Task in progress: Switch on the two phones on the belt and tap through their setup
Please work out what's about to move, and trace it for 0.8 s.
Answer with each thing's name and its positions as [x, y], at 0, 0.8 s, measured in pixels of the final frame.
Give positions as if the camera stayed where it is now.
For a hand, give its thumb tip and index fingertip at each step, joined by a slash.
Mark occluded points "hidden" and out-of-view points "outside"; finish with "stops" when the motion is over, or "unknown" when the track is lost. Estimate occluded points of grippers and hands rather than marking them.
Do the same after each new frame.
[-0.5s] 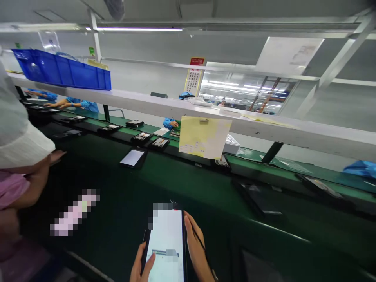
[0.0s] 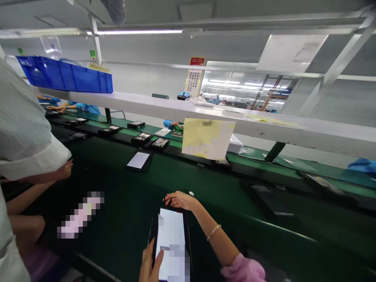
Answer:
short black adapter cable: [176, 193] [168, 193]
left hand: [154, 250]/[150, 237] [154, 259]/[150, 241]

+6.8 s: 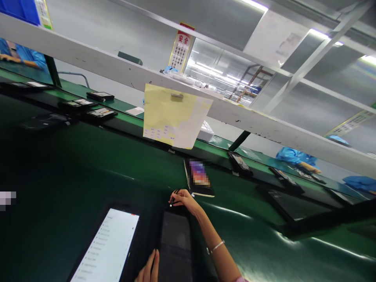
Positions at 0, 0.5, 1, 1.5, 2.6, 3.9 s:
black touchscreen phone: hidden hidden [175, 249] [169, 239] [175, 251] [176, 252]

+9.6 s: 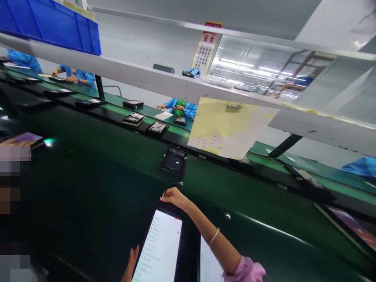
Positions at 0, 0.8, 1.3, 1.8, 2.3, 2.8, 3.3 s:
black touchscreen phone: [210, 260] [216, 281] stops
left hand: [145, 259]/[143, 234] [147, 270]/[135, 236] unknown
right hand: [157, 195]/[162, 199] outside outside/[244, 274] outside/[242, 275] outside/[240, 273] outside/[237, 274] outside/[232, 278]

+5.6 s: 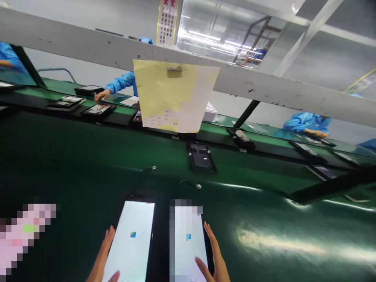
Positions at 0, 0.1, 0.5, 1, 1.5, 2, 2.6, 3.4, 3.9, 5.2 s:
right hand: [201, 253]/[207, 228] [201, 252]/[207, 229] [195, 251]/[202, 227] [195, 252]/[202, 226] [189, 259]/[198, 228] [189, 256]/[197, 226] [190, 256]/[197, 226] [191, 252]/[197, 225] [197, 239]/[196, 222] [197, 252]/[187, 237]

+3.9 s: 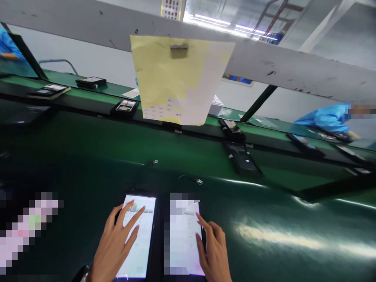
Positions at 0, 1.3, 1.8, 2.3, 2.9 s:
left hand: [133, 225]/[145, 207] [124, 245]/[137, 225] [119, 250]/[133, 229] [119, 247]/[131, 225] [118, 224]/[122, 206]
right hand: [199, 234]/[198, 217] [199, 247]/[189, 232] [196, 247]/[190, 230] [201, 245]/[195, 229] [198, 236]/[196, 219]

